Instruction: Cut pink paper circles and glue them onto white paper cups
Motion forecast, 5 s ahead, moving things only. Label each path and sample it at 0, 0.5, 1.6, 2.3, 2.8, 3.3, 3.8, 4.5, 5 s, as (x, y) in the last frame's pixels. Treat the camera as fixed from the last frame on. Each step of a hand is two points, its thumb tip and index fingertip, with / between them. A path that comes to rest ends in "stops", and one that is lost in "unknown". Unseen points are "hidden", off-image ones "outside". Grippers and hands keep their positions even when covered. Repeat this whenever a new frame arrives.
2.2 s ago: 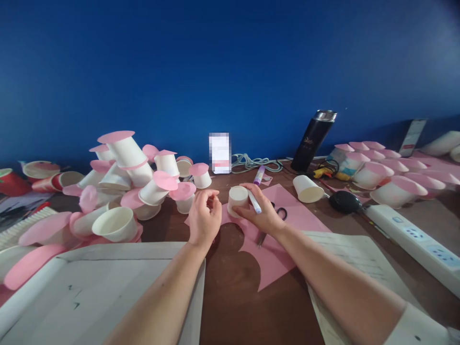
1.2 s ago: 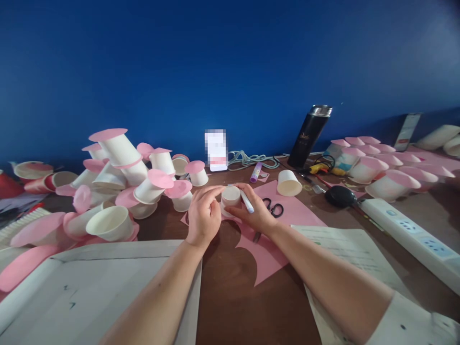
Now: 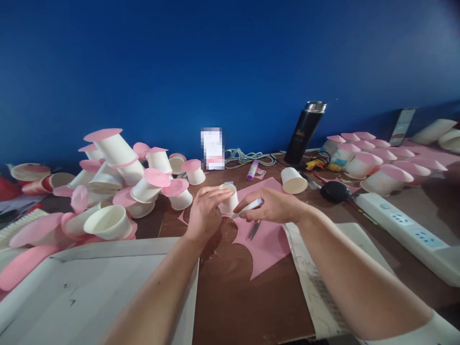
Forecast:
white and purple pen: (249, 206) (243, 207) (260, 190) (260, 190) (257, 192) (256, 188) (254, 182) (241, 174) (223, 174)
right hand: (244, 215)/(235, 213) (234, 216)/(229, 214) (250, 196)/(248, 196) (250, 196)/(250, 199) (246, 198)/(248, 201) (245, 190)/(248, 194) (244, 187)/(246, 192) (231, 182)/(235, 184) (214, 187)/(223, 185)

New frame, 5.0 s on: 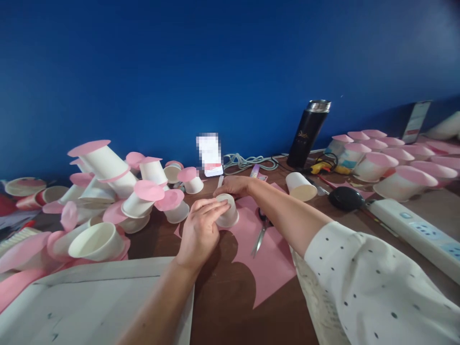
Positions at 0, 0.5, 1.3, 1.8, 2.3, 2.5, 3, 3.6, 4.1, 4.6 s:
white paper cup: (228, 212) (227, 211) (227, 211) (227, 206) (227, 213) (227, 213) (227, 214) (213, 203) (203, 188) (203, 188)
white and purple pen: (220, 183) (208, 188) (253, 199) (227, 232) (242, 238) (255, 230) (274, 200) (266, 209) (264, 208) (269, 212)
left hand: (210, 215)/(232, 204) (210, 217)/(231, 205) (205, 219)/(229, 206) (211, 217)/(232, 206) (215, 219)/(232, 207) (211, 218)/(232, 206) (211, 219)/(231, 207) (209, 209)/(212, 192) (193, 213)/(205, 196) (207, 218)/(207, 211)
right hand: (211, 198)/(220, 196) (206, 205)/(211, 201) (239, 208)/(243, 217) (220, 233)/(218, 231) (232, 240)/(232, 242) (247, 234)/(239, 232) (261, 193)/(255, 182) (256, 206)/(252, 191) stops

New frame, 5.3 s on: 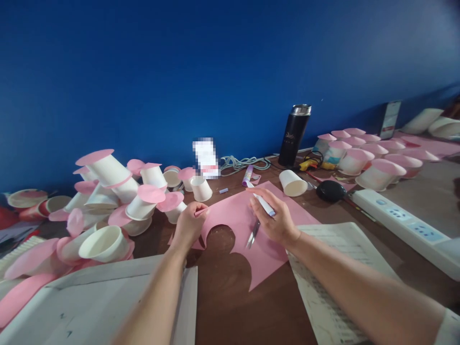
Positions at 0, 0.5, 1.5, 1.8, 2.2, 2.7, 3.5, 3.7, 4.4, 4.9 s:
white paper cup: (201, 189) (201, 189) (205, 187) (225, 195) (229, 206) stops
white and purple pen: (264, 204) (264, 205) (260, 205) (263, 203) (263, 203) (261, 205) (258, 211) (253, 218) (243, 225) (242, 226)
left hand: (207, 211)/(207, 212) (204, 209)/(205, 209) (207, 182)/(201, 173) (223, 189)/(215, 182) (230, 204)/(222, 190) (232, 205)/(224, 191) (232, 204)/(227, 193) (232, 205)/(229, 193) (231, 205)/(229, 193) (234, 206)/(234, 194)
right hand: (253, 201)/(247, 190) (253, 201)/(246, 190) (253, 202)/(245, 194) (256, 200)/(248, 192) (255, 200)/(248, 192) (254, 202)/(245, 194) (247, 211)/(244, 217) (242, 219)/(236, 220) (232, 228)/(227, 228) (234, 227)/(232, 234)

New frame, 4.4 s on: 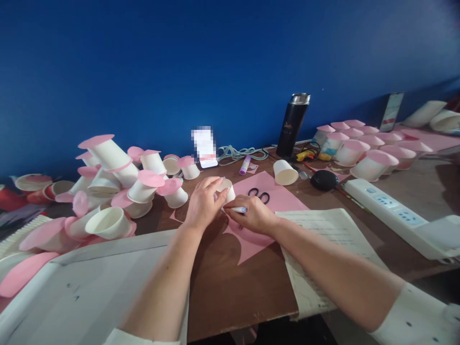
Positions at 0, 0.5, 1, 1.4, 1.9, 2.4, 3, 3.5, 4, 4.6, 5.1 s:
white and purple pen: (237, 209) (236, 209) (247, 202) (258, 189) (258, 190) (255, 189) (255, 191) (251, 206) (249, 210) (247, 189) (240, 172)
right hand: (227, 211)/(222, 211) (229, 210)/(227, 217) (237, 205)/(237, 209) (245, 191)/(248, 197) (245, 192)/(247, 198) (242, 191)/(252, 200) (243, 193)/(244, 195) (245, 206)/(236, 206) (243, 207)/(237, 211) (240, 192)/(236, 191) (231, 175)/(239, 179)

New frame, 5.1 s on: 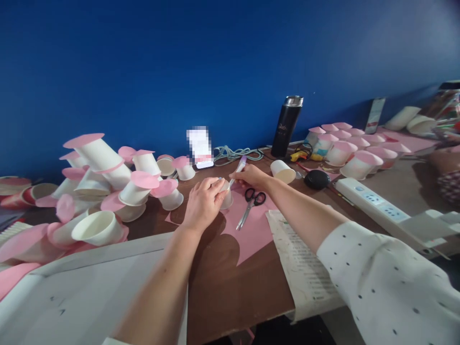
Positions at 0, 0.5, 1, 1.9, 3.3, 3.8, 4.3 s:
white paper cup: (225, 196) (226, 196) (225, 195) (225, 191) (224, 190) (202, 179) (201, 173)
white and purple pen: (237, 172) (224, 170) (224, 183) (224, 213) (256, 175) (251, 179) (248, 182)
left hand: (226, 191)/(226, 180) (226, 192)/(227, 180) (228, 191)/(226, 181) (225, 191)/(227, 181) (220, 190)/(216, 173) (202, 183)/(193, 167) (199, 184)/(197, 167)
right hand: (228, 175)/(236, 179) (215, 178)/(222, 181) unknown

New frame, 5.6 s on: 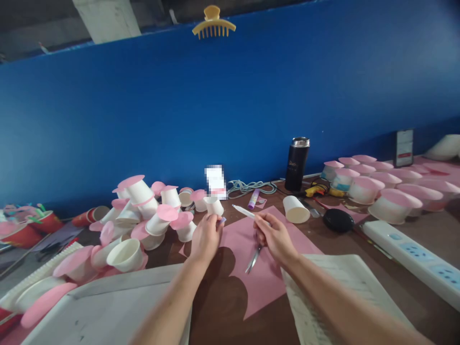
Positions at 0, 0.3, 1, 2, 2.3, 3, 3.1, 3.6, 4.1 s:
white and purple pen: (247, 213) (244, 219) (245, 228) (244, 232) (235, 222) (212, 221) (214, 220) (219, 217) hidden
small purple pen cap: (222, 219) (218, 225) (226, 230) (228, 234) (222, 229) hidden hidden hidden hidden
black-handled scissors: (255, 257) (255, 257) (255, 257) (255, 257) (255, 257) (255, 257) (256, 248) (254, 244) (269, 210)
left hand: (221, 222)/(221, 222) (216, 229)/(216, 225) (222, 233)/(226, 231) (224, 237)/(226, 237) (220, 232)/(220, 231) (203, 230)/(204, 224) (207, 231)/(210, 222) (229, 231)/(229, 226) (244, 235)/(238, 226)
right hand: (255, 216)/(254, 222) (254, 218)/(261, 226) (246, 224)/(248, 228) (239, 230)/(244, 233) (244, 226)/(247, 218) (264, 224)/(258, 220) (271, 232)/(260, 228) (270, 246)/(267, 237) (275, 220)/(274, 218)

